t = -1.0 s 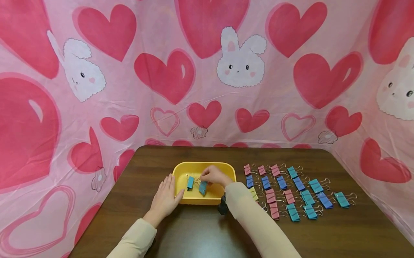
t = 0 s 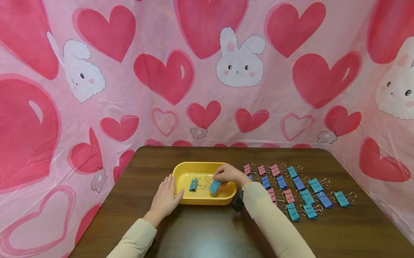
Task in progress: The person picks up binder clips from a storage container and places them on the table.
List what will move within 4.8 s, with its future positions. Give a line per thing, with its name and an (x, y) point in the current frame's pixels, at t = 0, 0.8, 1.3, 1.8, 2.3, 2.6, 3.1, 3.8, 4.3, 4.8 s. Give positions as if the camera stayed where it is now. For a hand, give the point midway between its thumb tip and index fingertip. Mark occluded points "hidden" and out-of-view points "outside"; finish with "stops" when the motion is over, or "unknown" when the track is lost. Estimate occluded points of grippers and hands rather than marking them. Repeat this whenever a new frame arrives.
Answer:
large teal binder clip: (215, 187) (228, 174) (257, 164) (303, 174) (331, 203) (332, 211) (330, 215) stops
right hand: (213, 181) (232, 169) (264, 162) (314, 176) (343, 205) (344, 213) (341, 218) (342, 177) (290, 142) (242, 141)

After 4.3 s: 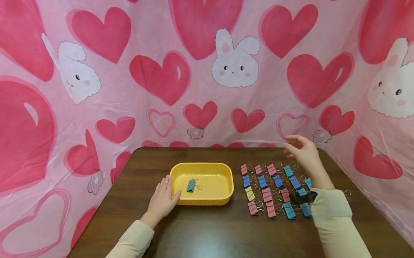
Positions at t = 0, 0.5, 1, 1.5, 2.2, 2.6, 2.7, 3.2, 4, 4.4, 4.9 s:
teal binder clip: (191, 186) (191, 186) (191, 186) (191, 186) (191, 186) (190, 186) (191, 186) (196, 177) (220, 161) (242, 157) (278, 158)
right hand: (285, 142) (238, 141) (206, 157) (197, 172) (192, 182) (192, 184) (193, 184) (200, 174) (228, 156) (252, 152) (291, 155)

